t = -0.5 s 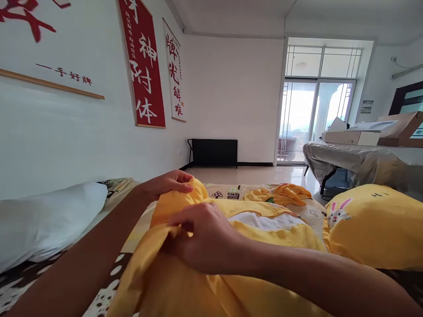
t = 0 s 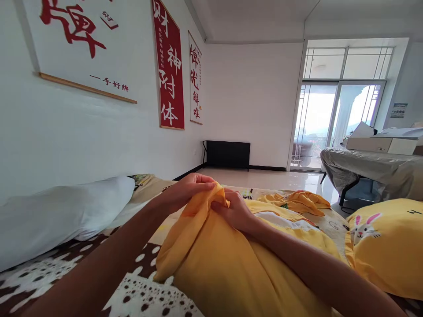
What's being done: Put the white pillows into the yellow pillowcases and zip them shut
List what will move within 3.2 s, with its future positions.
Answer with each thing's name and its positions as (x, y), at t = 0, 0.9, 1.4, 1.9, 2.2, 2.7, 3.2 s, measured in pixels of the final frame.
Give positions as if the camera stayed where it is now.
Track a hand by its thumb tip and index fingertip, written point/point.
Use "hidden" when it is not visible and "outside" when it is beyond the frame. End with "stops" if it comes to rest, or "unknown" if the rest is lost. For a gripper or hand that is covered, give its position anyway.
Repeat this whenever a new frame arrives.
yellow pillowcase with rabbit print: (238, 264) (249, 254) (264, 251) (265, 248) (261, 250) (262, 250) (253, 261)
white pillow: (278, 221) (306, 222) hidden hidden hidden hidden (308, 226)
left hand: (217, 185)/(217, 189) (189, 207)/(191, 196) (194, 211)/(197, 202) (194, 210)/(189, 202) (186, 197)/(185, 195) (196, 195)/(188, 194) (228, 200)/(224, 209)
right hand: (212, 201)/(216, 209) (228, 193)/(233, 199) (242, 177)/(248, 185) (246, 179)/(247, 185) (245, 183)/(247, 187) (239, 191)/(239, 193) (215, 209)/(221, 210)

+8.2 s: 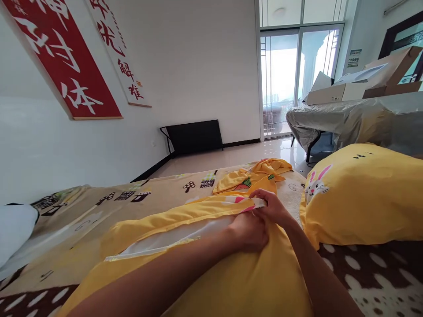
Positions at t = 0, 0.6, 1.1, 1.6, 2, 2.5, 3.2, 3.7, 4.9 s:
yellow pillowcase with rabbit print: (205, 277) (219, 268) (219, 270) (220, 269) (225, 267) (224, 266) stops
white pillow: (172, 238) (180, 240) (177, 243) (176, 244) (176, 245) (171, 247) (172, 248) (170, 249) hidden
left hand: (266, 233)/(261, 230) (261, 213)/(265, 203) (260, 209)/(264, 207) unknown
right hand: (255, 210)/(251, 199) (261, 199)/(258, 196) (267, 200)/(260, 192) (262, 199)/(257, 190) (263, 198)/(263, 186) (261, 199)/(261, 190) (263, 197)/(261, 191) (263, 201)/(256, 193) (259, 206)/(256, 208)

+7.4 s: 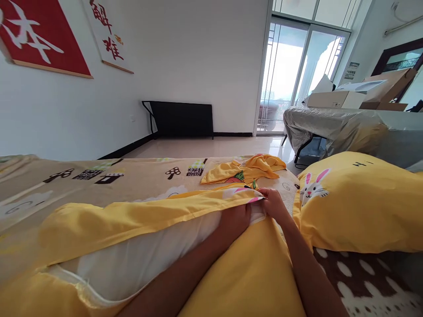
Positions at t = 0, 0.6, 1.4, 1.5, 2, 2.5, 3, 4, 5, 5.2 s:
yellow pillowcase with rabbit print: (211, 282) (213, 281) (221, 284) (221, 284) (221, 280) (221, 280) (179, 216) (200, 259) hidden outside
white pillow: hidden (147, 259) (146, 265) (146, 265) (146, 264) (147, 263) (145, 263) (201, 312) hidden hidden
right hand: (257, 200)/(250, 198) (265, 184)/(255, 190) (269, 185)/(273, 179) (267, 186)/(270, 181) (260, 189)/(258, 190) (260, 193)/(261, 192) (264, 184)/(264, 192) (298, 176)/(286, 177) (302, 209)/(284, 182) (310, 118)/(271, 132)

